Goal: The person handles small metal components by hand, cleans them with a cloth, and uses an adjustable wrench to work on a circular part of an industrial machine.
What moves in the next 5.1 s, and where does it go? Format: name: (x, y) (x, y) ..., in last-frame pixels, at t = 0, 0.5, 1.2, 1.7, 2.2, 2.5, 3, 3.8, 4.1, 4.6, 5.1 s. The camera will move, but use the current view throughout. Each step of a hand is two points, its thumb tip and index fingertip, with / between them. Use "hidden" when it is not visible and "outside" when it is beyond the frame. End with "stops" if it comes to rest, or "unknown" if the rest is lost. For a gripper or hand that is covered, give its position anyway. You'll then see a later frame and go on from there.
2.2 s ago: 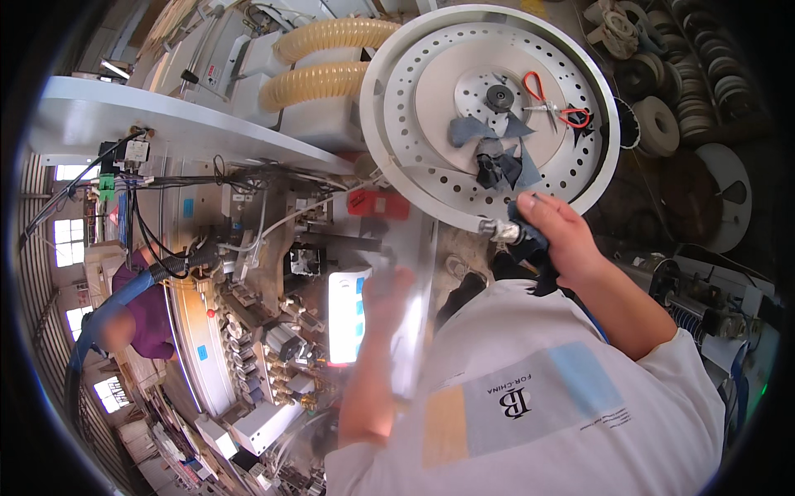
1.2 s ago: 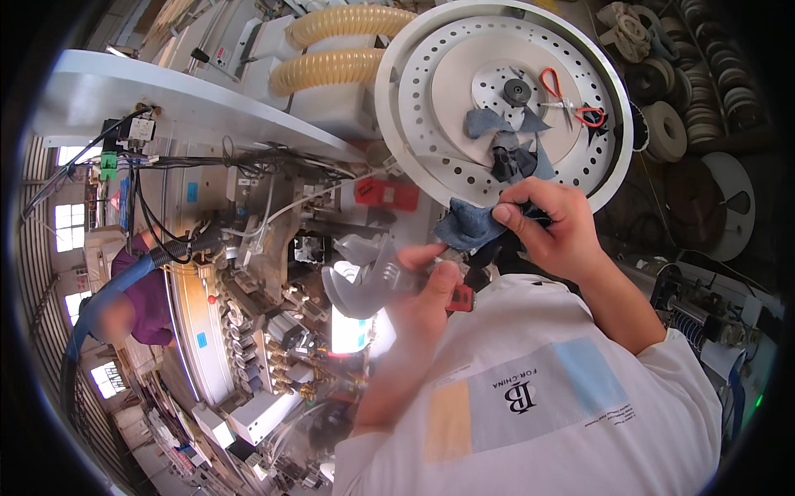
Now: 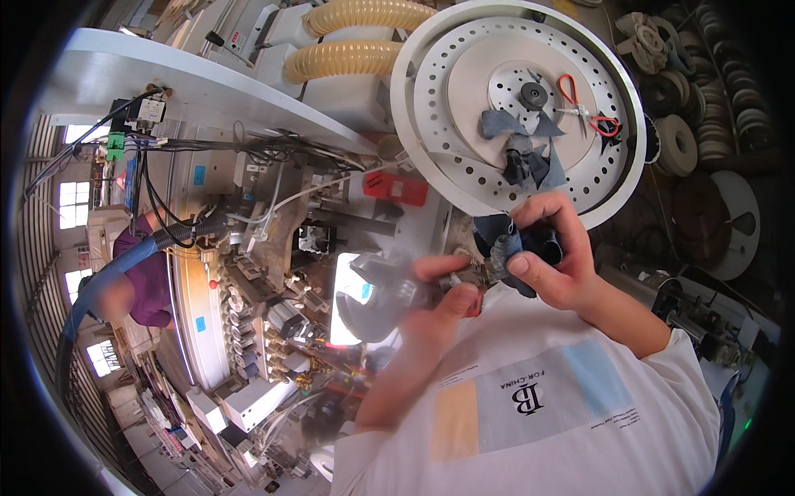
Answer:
red-handled adjustable wrench: (416, 295) (429, 288) (461, 248) (477, 244) (457, 226) (461, 222) (487, 224) (469, 229) (462, 226) (453, 224) (447, 227)
small metal shaft component: (484, 269) (490, 265) (501, 187) (502, 196) (484, 170) (481, 187) (514, 187) (495, 182) (493, 190) (490, 208) (494, 227)
dark blue cloth scrap: (512, 248) (515, 238) (550, 192) (533, 227) (503, 209) (502, 212) (544, 182) (537, 173) (535, 175) (527, 179) (523, 225)
left hand: (469, 283)/(455, 257) (489, 282)/(476, 252) (479, 259)/(479, 258) (493, 262)/(486, 265) (485, 250)/(486, 251) (486, 248)/(490, 233) (500, 234)/(491, 234) (482, 223)/(464, 205) (482, 220)/(458, 201) (462, 210)/(443, 207) (448, 216)/(434, 216)
right hand: (520, 250)/(518, 232) (504, 229)/(502, 246) (531, 196)/(534, 171) (533, 205)/(531, 188) (516, 192)/(513, 171) (500, 220)/(494, 176) (506, 180)/(531, 169) (512, 163)/(516, 172) (510, 167)/(507, 179) (503, 182)/(506, 201) (498, 196)/(497, 212)

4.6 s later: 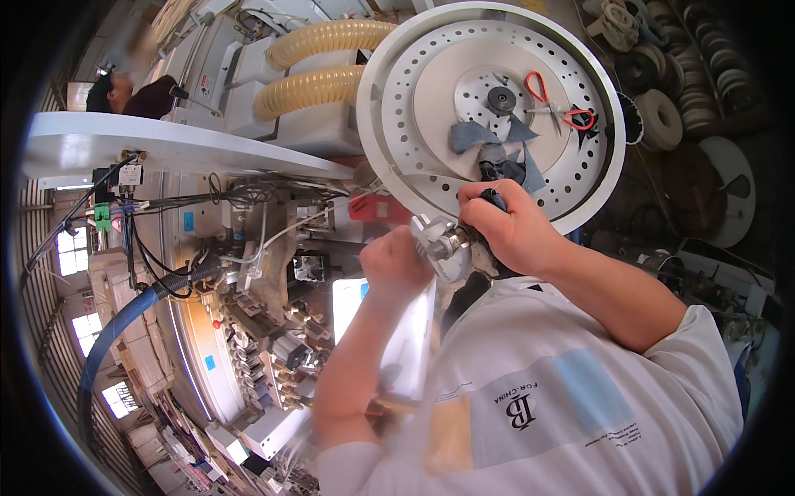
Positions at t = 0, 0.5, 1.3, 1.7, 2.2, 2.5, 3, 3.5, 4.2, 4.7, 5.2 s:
red-handled adjustable wrench: (429, 250) (420, 257) (415, 273) (406, 285) (380, 314) (377, 325) (406, 317) (426, 272) (469, 283) (460, 275) (459, 270)
small metal shaft component: (457, 237) (465, 253) (476, 277) (478, 294) (482, 354) (489, 369) (500, 342) (489, 238) (482, 255) (463, 265) (471, 263)
dark blue cloth scrap: (492, 202) (495, 248) (511, 278) (516, 291) (525, 339) (534, 350) (535, 338) (538, 239) (535, 262) (518, 270) (532, 254)
left hand: (436, 236)/(416, 236) (422, 243)/(408, 247) (406, 260)/(404, 258) (416, 259)/(394, 270) (413, 277)/(379, 295) (415, 282)/(381, 300) (422, 301)/(404, 302) (434, 282)/(424, 273) (458, 286)/(454, 278) (455, 280)/(447, 270) (455, 268)/(443, 263)
right hand: (467, 210)/(474, 226) (466, 222)/(467, 237) (467, 255)/(482, 275) (465, 269)/(467, 294) (464, 323)/(478, 350) (467, 337)/(468, 357) (476, 322)/(474, 343) (512, 213)/(508, 226) (511, 235)/(504, 239) (491, 242)/(482, 242) (494, 233)/(487, 250)

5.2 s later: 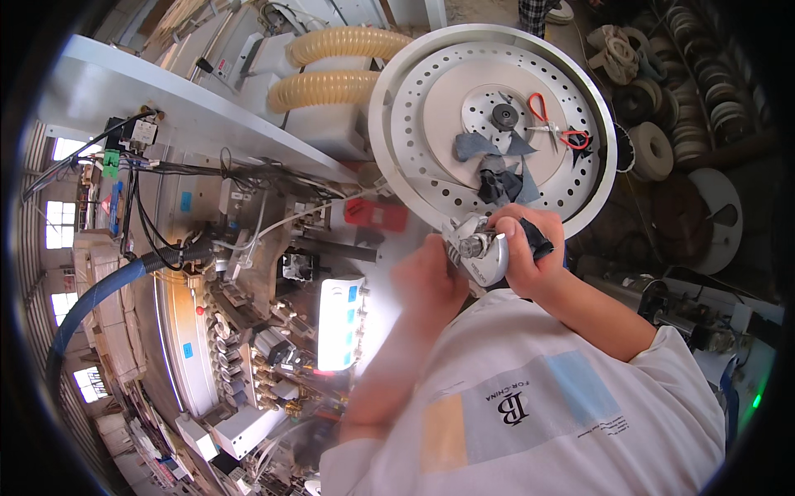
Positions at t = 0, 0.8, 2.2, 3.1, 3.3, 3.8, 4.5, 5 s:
red-handled adjustable wrench: (463, 257) (461, 273) (436, 291) (376, 311) stops
small metal shaft component: (478, 244) (493, 273) (525, 203) (437, 280) (434, 292) (454, 301) (502, 303) (488, 303)
dark blue cloth scrap: (534, 238) (546, 260) (541, 219) (417, 282) (416, 289) (447, 284) (480, 285) (557, 169)
left hand: (455, 261)/(445, 254) (439, 266)/(440, 264) (446, 303)/(438, 305) (408, 298)/(405, 293) (418, 301)/(420, 288) (449, 307)/(445, 301) (492, 310)/(492, 301) (481, 312)/(481, 303)
right hand: (502, 215)/(492, 235) (507, 243)/(502, 264) (530, 185)/(530, 214) (436, 255)/(444, 283) (428, 270)/(443, 290) (475, 267)/(475, 270) (494, 280)/(484, 290) (553, 169)/(556, 159)

